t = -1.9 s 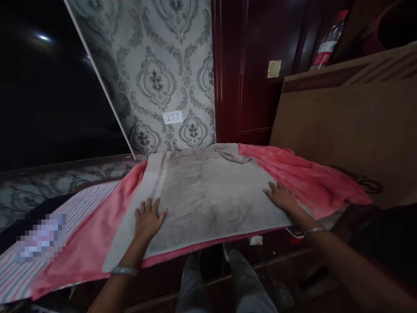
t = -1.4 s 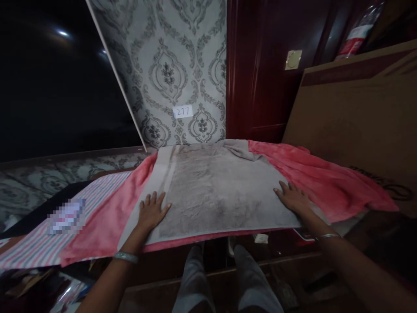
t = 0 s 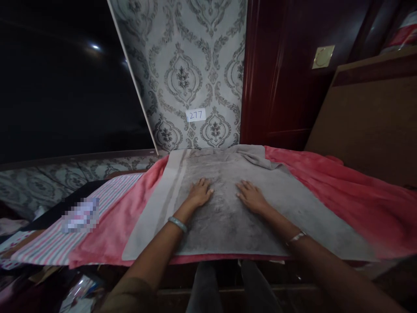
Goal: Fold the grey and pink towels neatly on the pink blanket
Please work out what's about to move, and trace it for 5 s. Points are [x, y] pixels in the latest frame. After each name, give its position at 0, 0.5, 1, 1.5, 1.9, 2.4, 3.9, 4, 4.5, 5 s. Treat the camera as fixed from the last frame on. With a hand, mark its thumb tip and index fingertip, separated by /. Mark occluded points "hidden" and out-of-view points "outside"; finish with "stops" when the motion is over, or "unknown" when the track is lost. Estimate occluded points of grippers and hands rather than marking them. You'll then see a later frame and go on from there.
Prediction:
left hand: [213, 189]/[210, 181] [219, 188]/[216, 180] [217, 186]/[208, 178] [215, 186]/[218, 181] [198, 183]/[194, 176] [199, 183]/[195, 178] [172, 201]/[168, 194] [168, 202]/[165, 195] [166, 203]/[168, 197] [166, 204]/[169, 197]
right hand: [239, 193]/[236, 185] [229, 188]/[227, 180] [229, 187]/[230, 179] [230, 186]/[231, 179] [209, 189]/[206, 182] [270, 171]/[272, 167] [270, 206]/[268, 194] [275, 206]/[274, 195] [278, 206]/[277, 195] [280, 206]/[278, 196]

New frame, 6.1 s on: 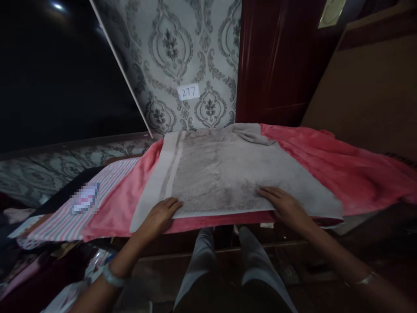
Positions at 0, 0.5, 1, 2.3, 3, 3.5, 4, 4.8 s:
grey towel with pale stripes: [223, 169] [219, 164] [222, 184] [218, 176] [215, 174] [216, 171] [213, 169] [214, 174]
left hand: [166, 214]/[182, 204] [137, 208]/[151, 203] [149, 240]/[156, 234] [201, 170]/[198, 163] [170, 145]/[167, 143] [166, 138]/[163, 138] [182, 143]/[179, 137] [206, 156]/[205, 149]
right hand: [278, 209]/[255, 192] [327, 194]/[303, 175] unknown

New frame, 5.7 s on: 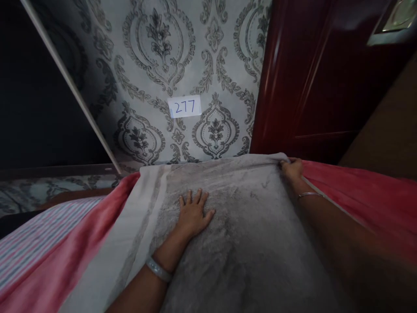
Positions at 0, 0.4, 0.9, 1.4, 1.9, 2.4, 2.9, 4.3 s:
grey towel with pale stripes: [223, 230] [221, 235] [218, 235] [218, 238] [221, 232] [224, 229] [225, 241] [225, 241]
right hand: [282, 160]/[287, 156] [221, 164]/[217, 157] [215, 163]/[212, 159] [208, 193]/[208, 181] [207, 196]/[207, 185] [206, 196]/[204, 186] [207, 196]/[204, 185] [253, 264]/[242, 236]

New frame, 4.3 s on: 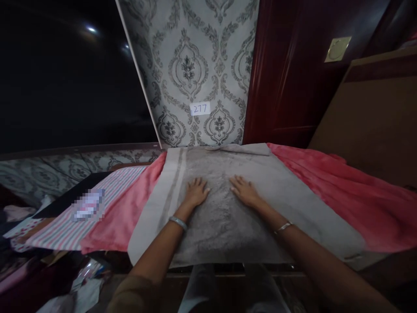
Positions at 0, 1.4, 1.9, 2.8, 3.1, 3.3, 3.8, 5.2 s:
left hand: [207, 188]/[205, 181] [181, 179]/[179, 173] [180, 177]/[178, 173] [171, 179]/[167, 179] [166, 180]/[159, 179] [163, 179]/[161, 176] [165, 177]/[164, 172] [160, 176]/[159, 177]
right hand: [233, 188]/[230, 180] [224, 181]/[222, 173] [246, 175]/[246, 170] [281, 176]/[281, 175] [283, 176]/[290, 174] [285, 174]/[293, 170] [292, 170]/[292, 166] [295, 174]/[296, 172]

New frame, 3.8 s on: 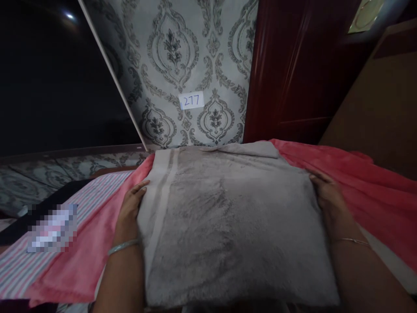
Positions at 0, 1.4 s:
left hand: [148, 189]/[148, 182] [141, 188]/[140, 189]

